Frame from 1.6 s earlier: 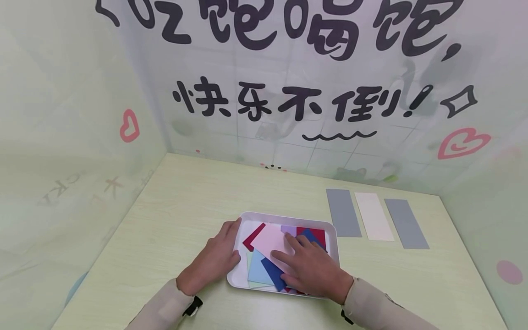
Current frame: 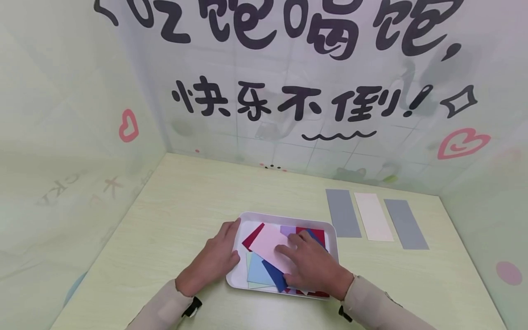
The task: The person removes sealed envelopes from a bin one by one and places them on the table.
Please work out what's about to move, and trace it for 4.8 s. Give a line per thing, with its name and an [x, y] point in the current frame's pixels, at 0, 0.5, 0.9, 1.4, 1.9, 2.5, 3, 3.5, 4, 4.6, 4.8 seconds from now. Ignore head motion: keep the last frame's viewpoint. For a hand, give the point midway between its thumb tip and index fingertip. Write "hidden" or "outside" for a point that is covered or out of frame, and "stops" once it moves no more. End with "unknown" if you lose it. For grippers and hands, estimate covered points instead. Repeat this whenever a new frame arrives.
pink envelope: [277, 249] [280, 249] [286, 247] [301, 246] [324, 248] [355, 240] [366, 254] [360, 269] [359, 270] [356, 260] [356, 260]
right hand: [272, 264] [275, 261] [283, 257] [298, 255] [317, 259] [342, 263] [348, 270] [340, 277] [338, 276] [342, 262] [338, 256]

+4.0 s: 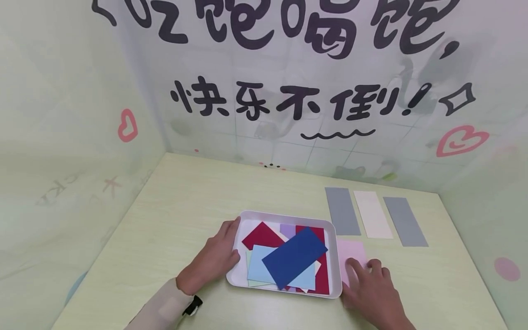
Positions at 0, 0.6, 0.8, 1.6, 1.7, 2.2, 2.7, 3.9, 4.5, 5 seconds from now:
dark blue envelope: [295, 258] [295, 258] [295, 258] [295, 258] [294, 259] [294, 258] [295, 259] [294, 259] [301, 248] [311, 246]
right hand: [337, 273] [340, 259] [337, 254] [299, 252] [297, 254] [289, 263] [288, 265] [286, 264] [289, 253] [298, 250]

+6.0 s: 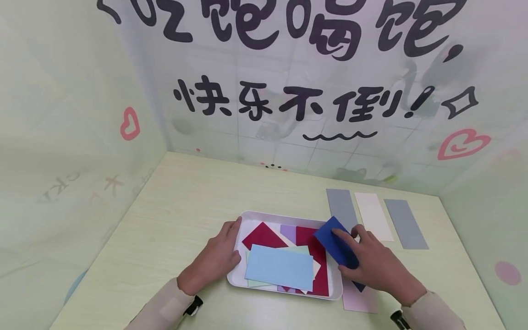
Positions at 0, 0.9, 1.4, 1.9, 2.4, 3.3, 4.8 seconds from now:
dark blue envelope: [344, 253] [369, 264] [384, 271] [388, 276] [388, 276] [386, 272] [386, 272]
right hand: [329, 249] [352, 257] [367, 262] [369, 264] [370, 265] [339, 242] [267, 269]

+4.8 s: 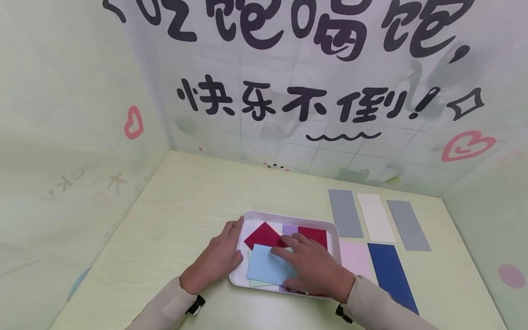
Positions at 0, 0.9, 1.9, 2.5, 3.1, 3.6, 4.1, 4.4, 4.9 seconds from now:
light blue envelope: [281, 268] [281, 267] [284, 264] [293, 255] [308, 250] [327, 249] [342, 251] [349, 252] [362, 257]
right hand: [270, 269] [267, 273] [269, 273] [281, 261] [296, 255] [315, 256] [330, 256] [338, 258] [351, 260]

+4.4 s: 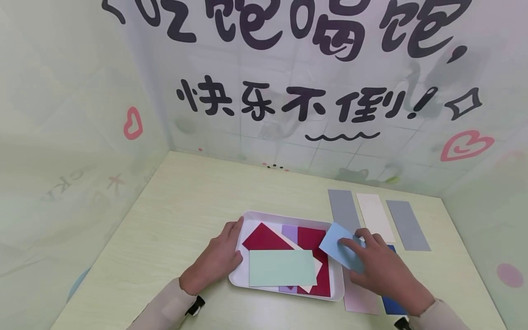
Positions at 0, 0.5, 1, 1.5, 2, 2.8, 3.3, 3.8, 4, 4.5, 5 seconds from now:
light blue envelope: [348, 252] [361, 256] [377, 262] [395, 270] [419, 284] [432, 291] [431, 291] [431, 290] [430, 291] [430, 290] [438, 293]
right hand: [337, 257] [350, 260] [366, 265] [384, 270] [405, 280] [413, 283] [412, 281] [412, 281] [412, 281] [416, 276] [371, 247]

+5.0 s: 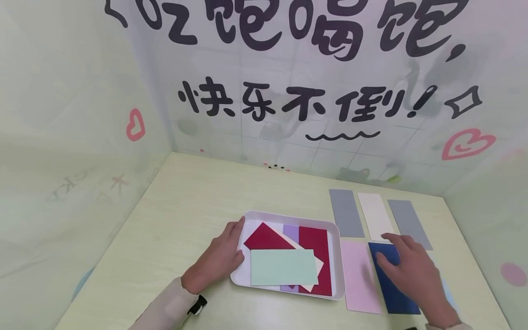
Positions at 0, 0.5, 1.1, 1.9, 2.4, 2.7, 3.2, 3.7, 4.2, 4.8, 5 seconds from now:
mint green envelope: [284, 267] [284, 267] [284, 267] [285, 267] [285, 266] [285, 265] [288, 261] [292, 263] [292, 257] [285, 234] [282, 228]
left hand: [234, 233] [235, 233] [239, 228] [278, 263] [277, 270] [277, 268] [282, 265] [286, 266] [286, 262] [278, 237] [276, 231]
right hand: [372, 246] [327, 234] stops

